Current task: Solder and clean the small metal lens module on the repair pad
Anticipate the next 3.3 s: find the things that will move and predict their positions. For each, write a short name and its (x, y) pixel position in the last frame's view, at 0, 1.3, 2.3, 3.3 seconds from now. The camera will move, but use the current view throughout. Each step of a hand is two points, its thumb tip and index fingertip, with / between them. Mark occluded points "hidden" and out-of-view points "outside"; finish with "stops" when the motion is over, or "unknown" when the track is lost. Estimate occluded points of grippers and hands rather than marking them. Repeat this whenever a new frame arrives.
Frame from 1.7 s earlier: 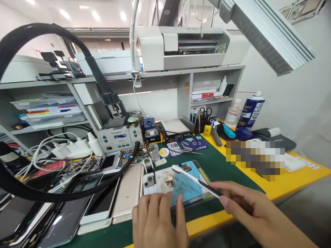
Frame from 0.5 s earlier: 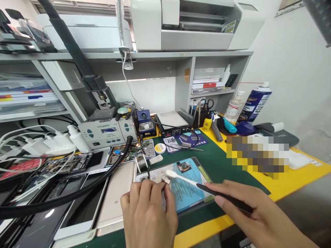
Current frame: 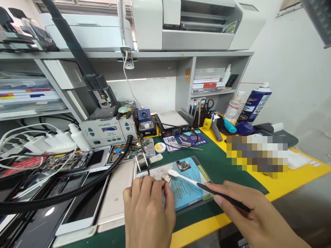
right hand: (218, 200)/(205, 187) (218, 197)/(207, 187) (218, 196)/(207, 186) (223, 191)/(211, 180)

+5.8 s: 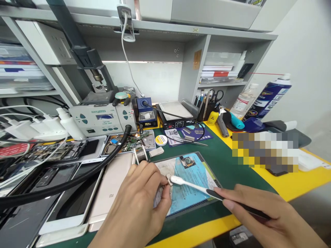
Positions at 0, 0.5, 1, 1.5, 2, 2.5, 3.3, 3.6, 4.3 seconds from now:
white toothbrush with black grip: (213, 194) (211, 192) (207, 186) (215, 181) (212, 184) (212, 186) (210, 183) (210, 181) (202, 155)
right hand: (223, 207)/(215, 190) (223, 207)/(210, 190) (223, 203)/(210, 188) (221, 192)/(211, 181) (221, 193)/(212, 186) (224, 197)/(213, 187) (219, 187)/(209, 182) (224, 184)/(217, 183) (216, 137)/(214, 139)

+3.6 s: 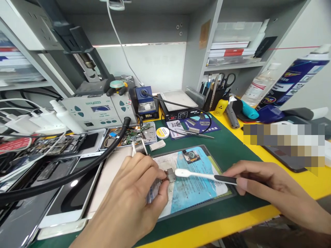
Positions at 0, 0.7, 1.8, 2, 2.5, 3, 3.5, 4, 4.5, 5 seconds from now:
white toothbrush with black grip: (217, 178) (209, 150) (195, 156) (196, 154) (199, 153) (204, 151) (197, 154) (204, 149) (203, 152) (203, 151)
right hand: (234, 182)/(225, 180) (227, 129)/(224, 131) (206, 137)/(205, 142) (207, 137)/(205, 141) (209, 136)/(209, 140) (213, 135)/(213, 139) (211, 136)/(210, 139) (215, 134)/(214, 137) stops

